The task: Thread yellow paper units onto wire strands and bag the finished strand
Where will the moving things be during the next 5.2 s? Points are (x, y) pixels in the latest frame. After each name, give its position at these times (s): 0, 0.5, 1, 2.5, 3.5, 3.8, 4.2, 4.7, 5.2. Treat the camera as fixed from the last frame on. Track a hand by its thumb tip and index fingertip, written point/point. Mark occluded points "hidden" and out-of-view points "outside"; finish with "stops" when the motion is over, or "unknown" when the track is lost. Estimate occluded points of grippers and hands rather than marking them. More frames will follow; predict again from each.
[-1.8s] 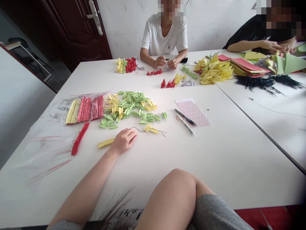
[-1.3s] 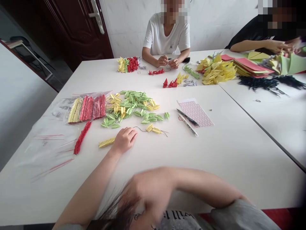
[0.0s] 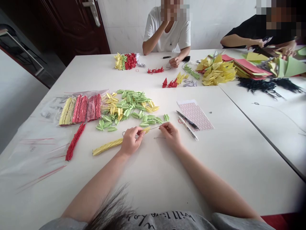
strand of stacked yellow paper units: (108, 146) (108, 146) (107, 147) (109, 146) (112, 145) (110, 145) (110, 146) (105, 149) (115, 152)
folded yellow paper unit: (145, 131) (145, 128) (145, 128) (144, 136) (147, 137) (144, 136) (143, 135) (139, 132) (142, 129)
folded yellow paper unit: (164, 133) (173, 129) (169, 131) (153, 133) (166, 129) stops
left hand: (144, 132)/(143, 133) (143, 130)/(142, 132) (142, 130)/(142, 130) (152, 134)/(151, 136) (149, 137)/(151, 127) (144, 136)/(143, 132) (142, 136)/(142, 136) (137, 134)/(137, 134) (144, 132)/(144, 133)
right hand: (160, 127)/(161, 129) (171, 120)/(172, 123) (165, 124)/(166, 127) (161, 129)/(159, 131) (185, 118)/(187, 115) (153, 134)/(149, 131) (158, 130)/(153, 130) (159, 128)/(155, 128) (145, 131)/(143, 132)

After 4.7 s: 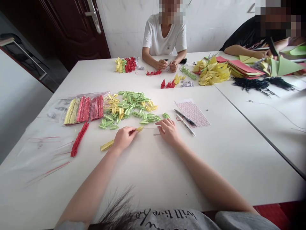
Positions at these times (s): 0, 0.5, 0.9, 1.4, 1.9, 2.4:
strand of stacked yellow paper units: (108, 145) (118, 147) (125, 144) stops
folded yellow paper unit: (139, 129) (142, 126) (142, 129) (144, 130) stops
left hand: (138, 131)/(138, 132) (143, 129)/(144, 130) (141, 130)/(144, 132) (143, 131)/(146, 134) stops
right hand: (158, 126)/(155, 125) (144, 128)/(143, 129) (146, 131)/(140, 134) (146, 131)/(144, 132) (147, 131)/(142, 132) (152, 127)/(149, 126)

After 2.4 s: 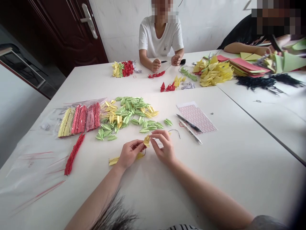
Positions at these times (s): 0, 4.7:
folded yellow paper unit: (147, 141) (152, 147)
right hand: (153, 138)/(150, 137) (159, 152)/(153, 148)

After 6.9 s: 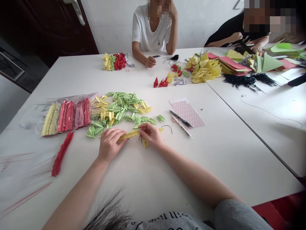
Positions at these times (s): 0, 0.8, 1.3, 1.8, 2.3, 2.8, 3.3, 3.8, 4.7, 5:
strand of stacked yellow paper units: (126, 136) (127, 137) (126, 136) (126, 137) (123, 136) (120, 135) (120, 133) (112, 131) (113, 140) (113, 140)
folded yellow paper unit: (144, 142) (144, 142) (144, 142) (140, 140) (140, 140) (141, 139) (142, 140) (133, 137) (135, 145) (130, 141)
left hand: (127, 137)/(126, 133) (130, 139)/(130, 134) (129, 138)/(129, 133) (129, 138)/(129, 134) (126, 137)/(125, 133) (123, 136)/(122, 132) (122, 135)/(122, 129) (113, 133)/(112, 127) (135, 142)/(138, 138) (130, 138)/(133, 132)
right hand: (138, 131)/(139, 129) (135, 137)/(134, 135) (136, 136)/(134, 132) (140, 133)/(137, 131) (143, 133)/(138, 131) (141, 134)/(141, 136) (140, 130)/(139, 135) (136, 138)/(136, 135) (137, 142)/(136, 144) (137, 141)/(133, 141)

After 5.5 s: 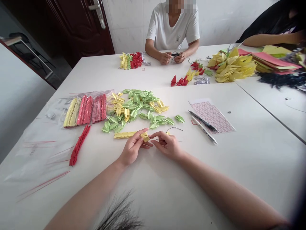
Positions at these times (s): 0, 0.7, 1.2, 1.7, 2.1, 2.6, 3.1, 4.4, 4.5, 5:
folded yellow paper unit: (145, 137) (145, 139) (144, 142) (147, 143) (146, 140) (148, 143) (148, 142) (144, 142) (144, 142) (148, 147)
left hand: (145, 136)/(148, 129) (150, 140)/(149, 131) (149, 139)/(147, 130) (152, 144)/(148, 131) (151, 142)/(147, 135) (153, 145)/(150, 134) (152, 145)/(152, 138) (140, 139)/(146, 136) (141, 139)/(147, 137) (152, 143)/(150, 147)
right hand: (152, 140)/(150, 139) (152, 138)/(150, 137) (151, 139)/(151, 139) (151, 141)/(151, 140) (152, 141)/(153, 141) (154, 139)/(153, 139) (153, 143)/(152, 142) (148, 153)/(148, 156) (150, 152)/(149, 155) (154, 139)/(154, 140)

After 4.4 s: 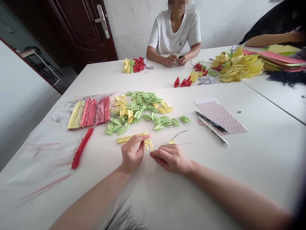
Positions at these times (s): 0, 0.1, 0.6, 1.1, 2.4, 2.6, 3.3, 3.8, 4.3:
strand of stacked yellow paper units: (129, 139) (129, 139) (129, 139) (129, 139) (129, 139) (129, 139) (140, 140) (144, 141) (143, 139)
folded yellow paper unit: (148, 143) (149, 143) (153, 149) (150, 150) (149, 133) (148, 135) (148, 141) (149, 141) (148, 138)
folded yellow paper unit: (171, 143) (171, 143) hidden hidden hidden hidden (155, 139) (161, 137) (160, 135)
left hand: (144, 140)/(151, 136) (146, 140)/(152, 137) (158, 144)/(155, 148) (159, 146)/(153, 150) (151, 137)/(146, 136) (152, 138)/(145, 136) (154, 143)/(151, 133) (151, 141)/(147, 140) (147, 138)/(147, 137)
right hand: (154, 155)/(153, 158) (155, 153)/(154, 157) (159, 140)/(159, 141) (161, 138)/(162, 139) (164, 140)/(160, 139) (164, 138)/(161, 136) (158, 140)/(157, 141) (165, 137)/(163, 138) (164, 136)/(162, 137)

